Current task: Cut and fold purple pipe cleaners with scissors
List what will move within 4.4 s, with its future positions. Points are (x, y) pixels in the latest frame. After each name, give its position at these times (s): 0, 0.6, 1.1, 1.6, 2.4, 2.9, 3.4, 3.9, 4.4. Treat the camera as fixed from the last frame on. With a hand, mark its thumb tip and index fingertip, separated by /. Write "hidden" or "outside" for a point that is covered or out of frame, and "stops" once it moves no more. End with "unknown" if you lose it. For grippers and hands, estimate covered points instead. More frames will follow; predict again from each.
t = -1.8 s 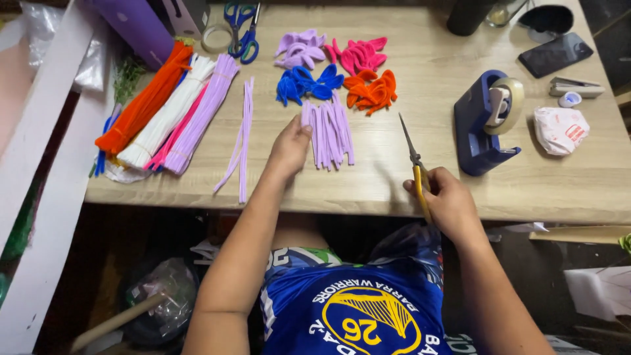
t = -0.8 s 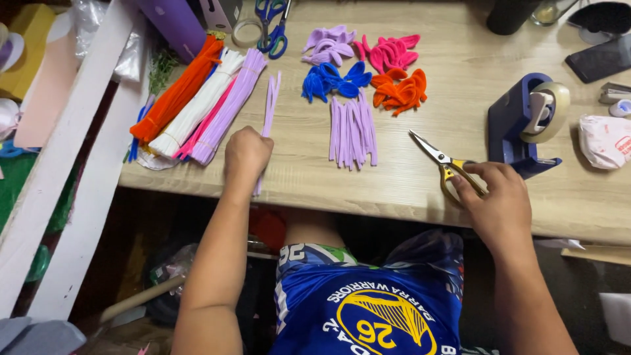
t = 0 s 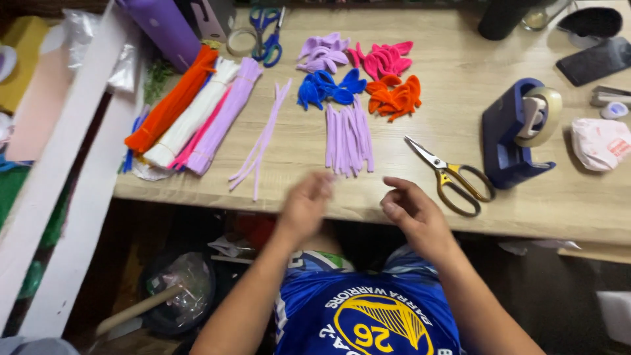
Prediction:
purple pipe cleaner: (288, 127) (397, 210) (371, 199) (383, 256) (370, 188) (358, 180) (357, 177) (362, 218) (344, 200)
left hand: (327, 188)/(330, 180) (352, 236)/(359, 237) (292, 189)/(299, 183) (368, 198)/(371, 187) (335, 163)/(335, 159) (317, 159)/(319, 157) (312, 162)/(314, 160) (369, 218)/(367, 206) (349, 187)/(365, 189)
right hand: (385, 208)/(385, 181) (457, 181)/(439, 173) (461, 189)/(456, 173) (381, 207)/(384, 197) (394, 202)/(401, 182) (397, 202)/(397, 199) (398, 195)/(403, 187) (381, 219)/(381, 213) (454, 191)/(464, 177)

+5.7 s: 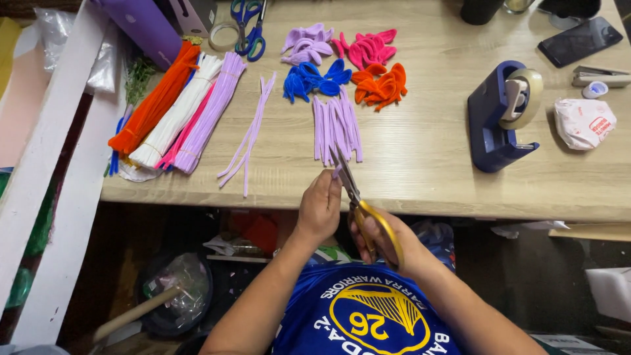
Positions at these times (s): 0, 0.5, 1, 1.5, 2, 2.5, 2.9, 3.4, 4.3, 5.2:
gold-handled scissors: (358, 205) (427, 176) (432, 157) stops
purple pipe cleaner: (336, 175) (317, 118) hidden hidden hidden hidden hidden hidden hidden hidden
purple pipe cleaner: hidden hidden (248, 133) (223, 95) (303, 139) (403, 195) (399, 201) (376, 194) (368, 194) (341, 167)
left hand: (334, 179)/(340, 186) (319, 116)/(320, 108) (245, 147)/(241, 149) (224, 133)/(223, 130) (276, 151)/(286, 152) (355, 223)/(355, 225) (334, 228)/(337, 230) (296, 170)/(298, 162) (342, 169)/(344, 163) (296, 154)/(298, 150)
right hand: (367, 217)/(354, 227) (420, 193)/(415, 199) (438, 176)/(452, 160) (434, 175)/(440, 164) (371, 199)/(367, 173) (446, 170)/(429, 166) (475, 174)/(466, 169) (460, 171)/(455, 157) (371, 190)/(374, 171) (380, 188)/(383, 177)

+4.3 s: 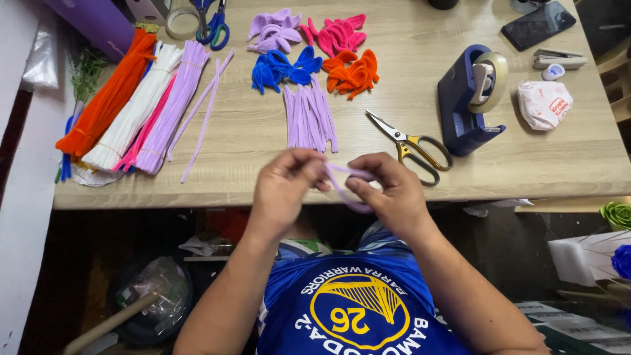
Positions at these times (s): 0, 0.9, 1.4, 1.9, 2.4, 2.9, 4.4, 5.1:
gold-handled scissors: (406, 142) (406, 142) (406, 142) (406, 142) (393, 142) (338, 205) (410, 151) (410, 140)
purple pipe cleaner: (348, 186) (319, 161) (316, 165) (334, 196) (295, 176) (300, 160) hidden hidden
purple pipe cleaner: (206, 122) (206, 122) (206, 122) (206, 122) (206, 122) (206, 122) (206, 122) (222, 73)
left hand: (320, 163)/(322, 156) (272, 149)/(274, 145) (268, 158)/(269, 154) (333, 202)/(338, 211) (299, 168)/(314, 159) (301, 164)/(313, 161) (283, 113)/(279, 97) (215, 129)/(216, 128)
right hand: (350, 182)/(353, 163) (359, 180)/(362, 169) (359, 175)/(361, 167) (371, 188)/(371, 168) (408, 164)/(407, 156) (353, 222)/(332, 227) (408, 177)/(417, 166) (407, 156)/(411, 144)

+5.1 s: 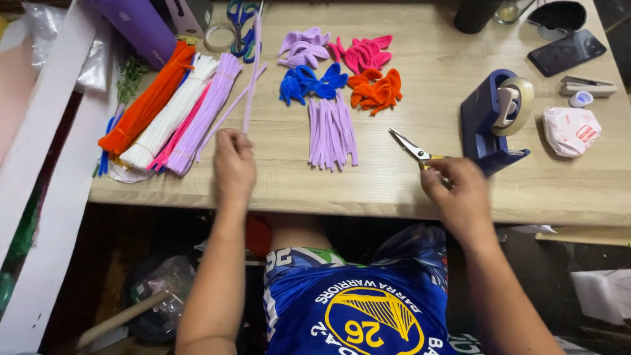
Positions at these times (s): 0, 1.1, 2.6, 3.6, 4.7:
gold-handled scissors: (427, 159) (425, 167) (425, 167) (425, 167) (411, 179)
purple pipe cleaner: (251, 87) (368, 197) (342, 198) (331, 192) (316, 179)
left hand: (239, 137)/(240, 137) (300, 204)/(300, 202) (304, 177)/(305, 171) (286, 181)/(288, 177) (317, 180)/(331, 190)
right hand: (423, 174)/(428, 163) (446, 180)/(440, 171) (370, 212)/(373, 192) (373, 204)/(374, 198) (419, 211)/(411, 201)

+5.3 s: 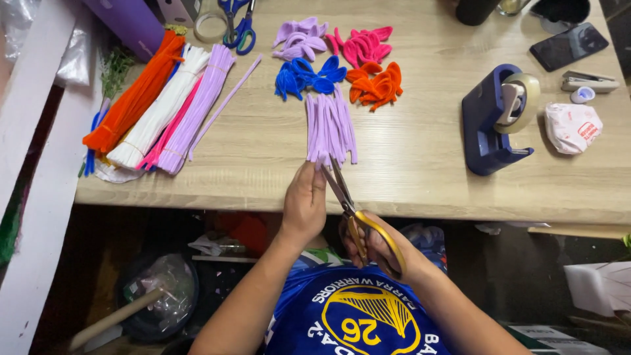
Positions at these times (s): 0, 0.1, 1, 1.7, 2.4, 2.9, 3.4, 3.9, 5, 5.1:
gold-handled scissors: (352, 213) (352, 206) (358, 207) (433, 166) stops
purple pipe cleaner: (222, 106) (222, 106) (222, 106) (222, 106) (238, 84) (344, 145) (393, 216) (383, 203) (367, 265) (368, 265)
left hand: (319, 173)/(327, 160) (323, 179)/(335, 162) (335, 175)/(340, 182) (266, 110)/(259, 97) (226, 133)/(225, 123) (303, 191)/(313, 191) (334, 232)/(338, 230) (298, 205)/(296, 199) (344, 197)/(345, 180) (346, 198)/(347, 180)
right hand: (375, 233)/(354, 234) (372, 225)/(354, 223) (366, 222)/(356, 230) (435, 189)/(452, 180) (394, 225)/(407, 241) (388, 256)/(376, 245) (420, 199)/(417, 192) (458, 185)/(465, 178) (369, 203)/(373, 190) (361, 203)/(365, 193)

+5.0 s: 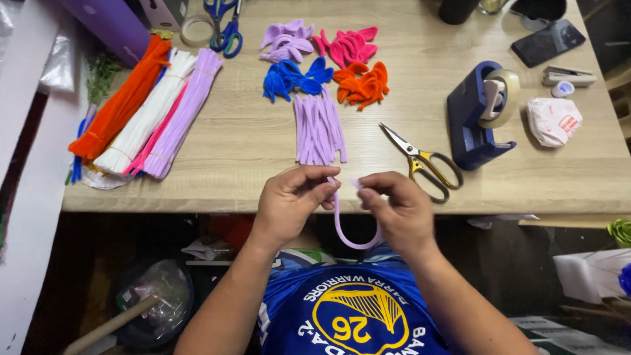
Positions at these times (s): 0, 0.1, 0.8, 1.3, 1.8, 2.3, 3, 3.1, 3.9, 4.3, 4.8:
gold-handled scissors: (416, 156) (416, 156) (416, 156) (416, 156) (416, 156) (416, 156) (416, 156) (416, 156) (418, 157) (407, 163) (352, 209)
purple pipe cleaner: (356, 246) (357, 244) (338, 181) (330, 180) (322, 181) (317, 185) (317, 181) (318, 182) (318, 185) (308, 166) (321, 172)
left hand: (334, 187)/(335, 171) (337, 188)/(337, 171) (298, 155)/(299, 150) (284, 162)/(288, 159) (267, 165)/(270, 163) (266, 169)/(267, 167) (270, 173)/(275, 171) (270, 174)/(275, 172) (319, 195)/(331, 204) (311, 169)/(327, 171) (323, 173)/(333, 187)
right hand: (359, 193)/(363, 180) (351, 192)/(355, 182) (364, 197)/(366, 175) (368, 199)/(368, 191) (373, 189)/(372, 182) (352, 203)/(353, 183) (360, 191)/(363, 184) (360, 194)/(361, 186) (429, 185)/(436, 168) (406, 195)/(401, 187) (374, 232)/(344, 230)

